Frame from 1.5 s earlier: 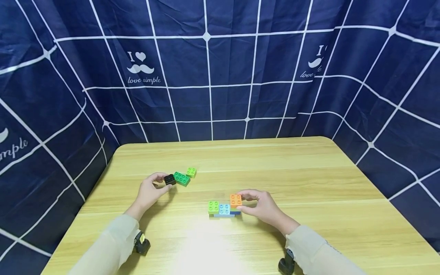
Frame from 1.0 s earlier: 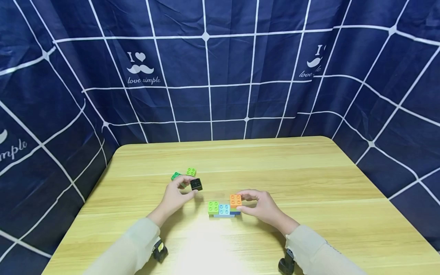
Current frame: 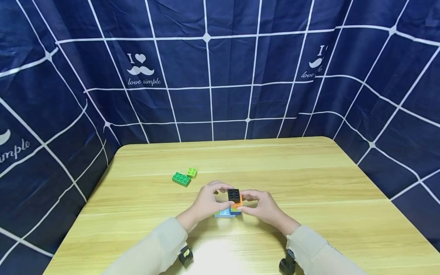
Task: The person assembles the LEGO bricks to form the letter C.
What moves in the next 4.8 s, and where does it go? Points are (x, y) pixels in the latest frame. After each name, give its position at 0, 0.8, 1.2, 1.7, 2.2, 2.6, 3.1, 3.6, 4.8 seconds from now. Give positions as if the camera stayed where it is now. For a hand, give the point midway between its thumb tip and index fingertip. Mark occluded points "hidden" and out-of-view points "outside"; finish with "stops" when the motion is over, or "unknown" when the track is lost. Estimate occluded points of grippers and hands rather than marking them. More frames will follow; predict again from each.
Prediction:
long green brick: (181, 180) (181, 180) (181, 180) (181, 180) (181, 180) (181, 180) (181, 180) (181, 180) (191, 183)
left hand: (240, 197) (244, 201) (243, 203) (242, 203) (241, 201) (216, 188) (192, 179) (186, 180) (196, 183)

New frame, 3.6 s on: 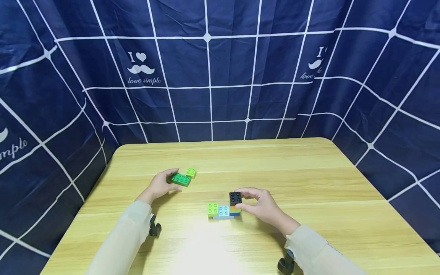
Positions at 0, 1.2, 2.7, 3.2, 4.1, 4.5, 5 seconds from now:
long green brick: (181, 180) (190, 181) (224, 193) stops
left hand: (185, 179) (195, 182) (230, 195) (231, 198) (231, 198) (226, 196) (203, 183)

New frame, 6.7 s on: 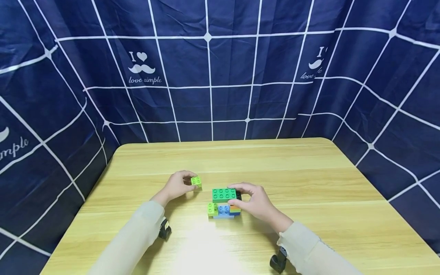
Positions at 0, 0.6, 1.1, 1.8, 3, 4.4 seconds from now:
small lime green brick: (196, 182) (207, 197) (209, 200) (209, 201) (208, 198) hidden
left hand: (203, 183) (215, 199) (218, 204) (219, 203) (217, 201) (220, 181)
right hand: (234, 196) (234, 196) (235, 196) (234, 196) (233, 196) (239, 208)

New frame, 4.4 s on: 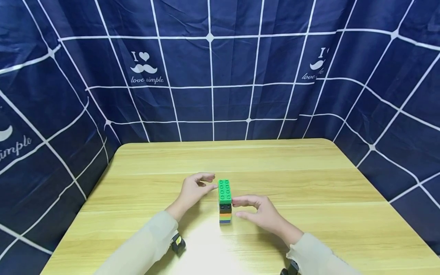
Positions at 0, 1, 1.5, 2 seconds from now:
black square brick: (225, 209) (220, 207) (216, 199) (217, 189)
long green brick: (225, 192) (226, 191) (229, 191) (228, 182)
multicolored brick assembly: (225, 217) (226, 210) (228, 208) (228, 212)
left hand: (221, 182) (226, 200) (220, 202) (220, 195)
right hand: (241, 208) (238, 185) (247, 191) (248, 190)

